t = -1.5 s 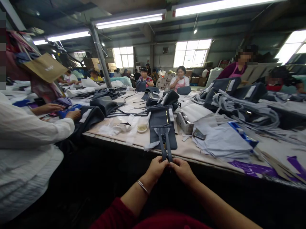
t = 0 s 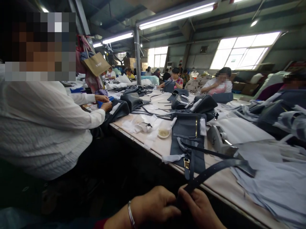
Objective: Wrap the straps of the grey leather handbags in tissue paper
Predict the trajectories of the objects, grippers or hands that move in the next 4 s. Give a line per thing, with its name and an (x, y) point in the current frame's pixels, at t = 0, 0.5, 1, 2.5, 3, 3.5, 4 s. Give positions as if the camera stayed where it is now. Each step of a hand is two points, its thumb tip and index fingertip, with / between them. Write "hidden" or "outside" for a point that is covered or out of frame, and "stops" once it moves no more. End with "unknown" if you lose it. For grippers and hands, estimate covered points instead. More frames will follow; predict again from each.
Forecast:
translucent tissue paper sleeve: hidden (155, 127) (135, 181) (120, 226) (165, 194) (168, 200) (169, 202)
left hand: (178, 206)/(177, 209) (155, 136)/(153, 135) outside (148, 189)/(143, 196) (170, 193)/(167, 197) (173, 201)/(169, 205) (171, 204)/(172, 209)
right hand: (183, 188)/(182, 197) (184, 191)/(181, 198) (179, 198)/(177, 207) (188, 187)/(185, 191) (191, 175)/(188, 180) (180, 187)/(180, 193) (182, 185)/(182, 191)

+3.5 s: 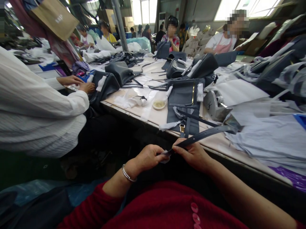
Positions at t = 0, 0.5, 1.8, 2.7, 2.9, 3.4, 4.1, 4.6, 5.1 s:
grey leather handbag with straps: (184, 107) (184, 108) (189, 101) (185, 106) stops
translucent tissue paper sleeve: (164, 157) (165, 159) (164, 164) (160, 156) (162, 153) (157, 147) (161, 146) (167, 147) (171, 150)
left hand: (168, 158)/(166, 160) (167, 160)/(168, 163) (176, 151)/(174, 162) (171, 142)/(172, 152) (172, 145)/(173, 153) (163, 146)/(162, 150) (167, 145)/(166, 150) (172, 147)/(174, 151) (180, 151)/(180, 158)
right hand: (175, 147)/(175, 151) (176, 145)/(176, 150) (196, 119)/(183, 124) (171, 145)/(166, 139) (172, 142)/(169, 142) (180, 152)/(180, 149) (178, 157)/(176, 160) (170, 146)/(168, 147) unknown

